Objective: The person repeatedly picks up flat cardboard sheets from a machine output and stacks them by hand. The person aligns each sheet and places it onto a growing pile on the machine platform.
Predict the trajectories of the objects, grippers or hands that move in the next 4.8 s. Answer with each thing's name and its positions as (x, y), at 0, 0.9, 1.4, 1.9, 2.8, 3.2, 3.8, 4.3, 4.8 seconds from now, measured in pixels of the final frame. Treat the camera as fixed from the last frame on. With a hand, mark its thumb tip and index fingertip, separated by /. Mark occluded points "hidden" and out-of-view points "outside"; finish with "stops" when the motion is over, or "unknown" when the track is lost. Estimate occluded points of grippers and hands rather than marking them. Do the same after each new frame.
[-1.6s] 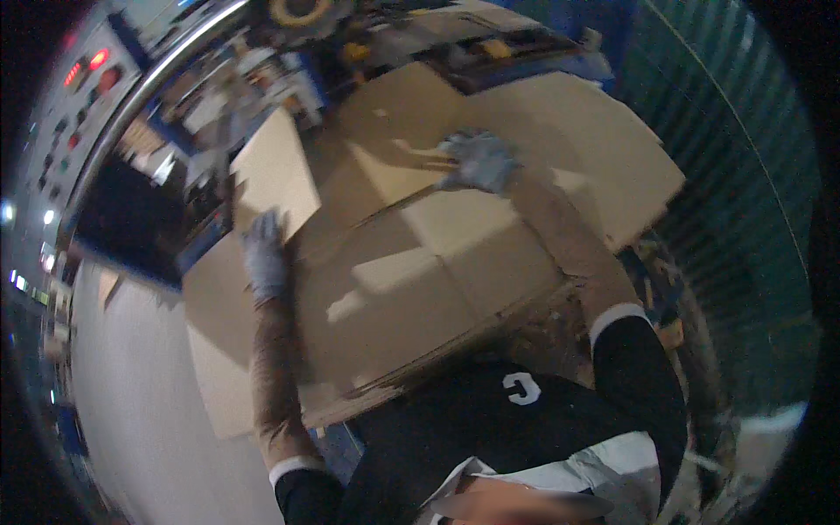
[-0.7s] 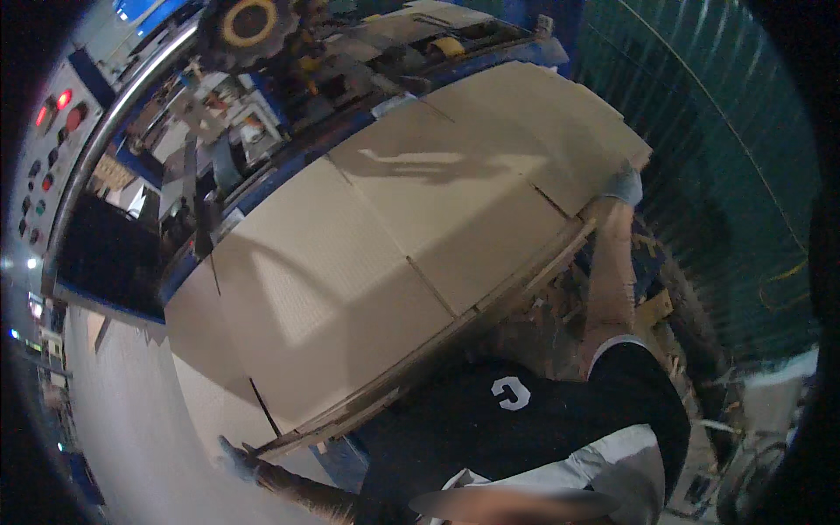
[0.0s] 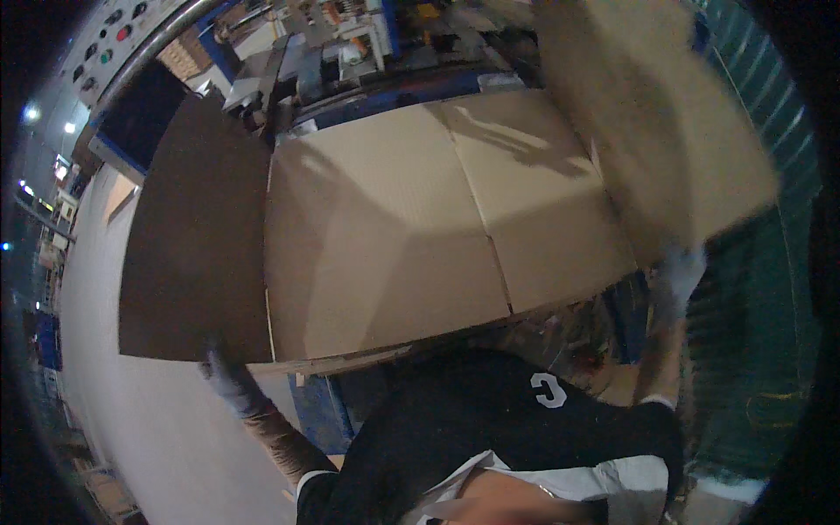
brown cardboard box blank: (466, 203) (398, 134) (425, 48) hidden hidden hidden hidden hidden hidden
brown cardboard box blank: hidden (461, 238) (475, 189) (466, 198) (415, 222) (407, 202) (408, 226) (400, 193) (403, 81)
left hand: (215, 341)/(208, 330) (313, 215)/(316, 178) (209, 313)/(195, 321) (216, 350)/(220, 356) (211, 364)/(213, 364) (174, 369)/(175, 356) (317, 340)/(319, 301) (317, 300)/(325, 266) (265, 180)/(243, 164)
right hand: (664, 231)/(670, 215) (502, 195)/(499, 154) (638, 194)/(657, 190) (696, 210)/(693, 208) (704, 233)/(701, 229) (707, 166)/(697, 152) (545, 319)/(526, 298) (527, 272)/(521, 217) (497, 147)/(509, 118)

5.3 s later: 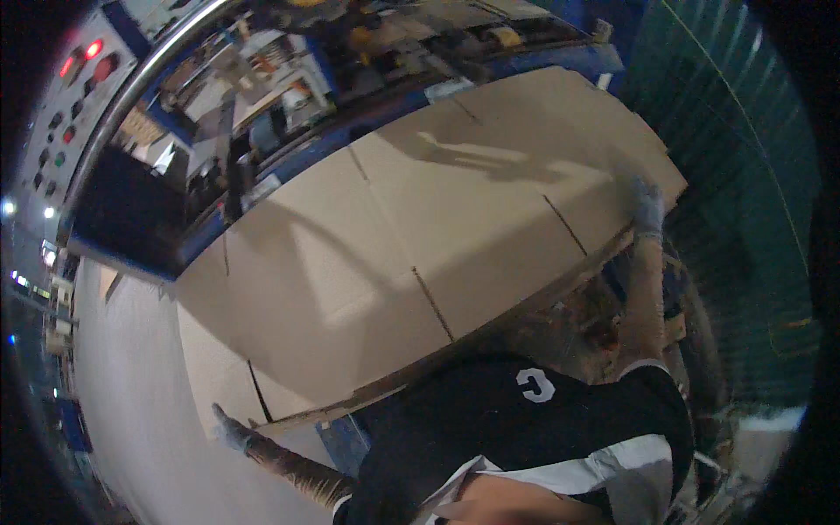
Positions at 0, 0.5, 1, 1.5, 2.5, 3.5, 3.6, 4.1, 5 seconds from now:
brown cardboard box blank: (398, 234) (388, 234) (401, 262) (376, 220) hidden hidden hidden hidden hidden
brown cardboard box blank: hidden (454, 331) (454, 331) (454, 331) (400, 235) (394, 261) (416, 264) (394, 249) (342, 120)
left hand: (210, 404)/(217, 416) (199, 411)/(196, 399) (312, 396)/(304, 368) (306, 347)/(298, 311) (206, 407)/(215, 408) (177, 414)/(173, 403) (208, 428)/(196, 415) (337, 372)/(342, 341) (265, 256)/(241, 248)
right hand: (633, 191)/(633, 174) (671, 152)/(671, 145) (530, 332)/(518, 318) (509, 262)/(495, 213) (637, 191)/(646, 177) (666, 157)/(673, 139) (649, 241)/(660, 211) (532, 308)/(518, 283) (475, 170)/(477, 140)

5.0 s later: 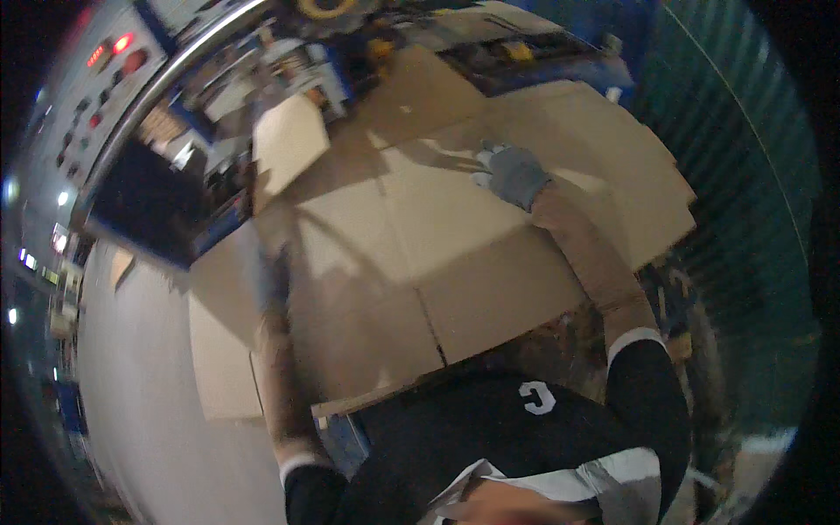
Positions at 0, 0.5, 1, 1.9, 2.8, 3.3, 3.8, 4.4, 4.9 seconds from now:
brown cardboard box blank: (409, 256) (407, 245) (409, 234) (405, 247) (391, 245) (360, 172) (364, 136) hidden hidden
brown cardboard box blank: hidden hidden hidden hidden (414, 257) (414, 257) (414, 257) (410, 232) (402, 242)
left hand: (276, 251)/(253, 243) (213, 397)/(212, 398) (212, 363)/(208, 376) (212, 395)/(210, 384) (335, 361)/(341, 334) (307, 259)/(298, 230) (289, 235)/(266, 215) (210, 379)/(203, 394) (212, 390)/(208, 382)
right hand: (480, 176)/(483, 148) (681, 195)/(679, 191) (639, 186)/(647, 179) (658, 194)/(668, 177) (517, 311)/(496, 288) (477, 198)/(471, 158) (457, 162)/(463, 155) (615, 197)/(627, 189) (660, 179)/(662, 166)

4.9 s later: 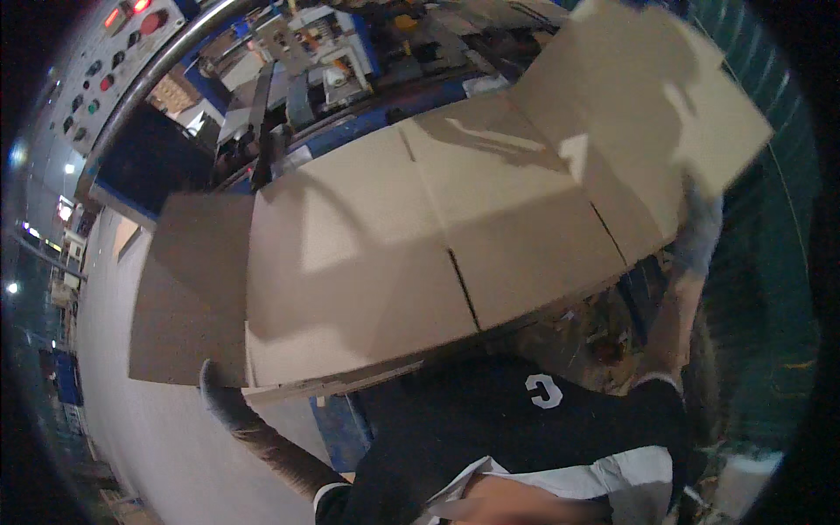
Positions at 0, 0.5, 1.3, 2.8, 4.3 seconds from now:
brown cardboard box blank: (437, 223) (415, 220) (391, 173) hidden hidden
brown cardboard box blank: hidden (235, 310) (235, 310) (433, 212) (386, 153)
left hand: (211, 368)/(208, 359) (331, 347)/(340, 316) (328, 293)/(329, 263) (188, 391)/(191, 388) (318, 239)/(310, 208)
right hand: (688, 187)/(691, 175) (543, 308)/(526, 289) (520, 222)/(516, 180) (651, 200)/(667, 195) (507, 198)/(502, 155)

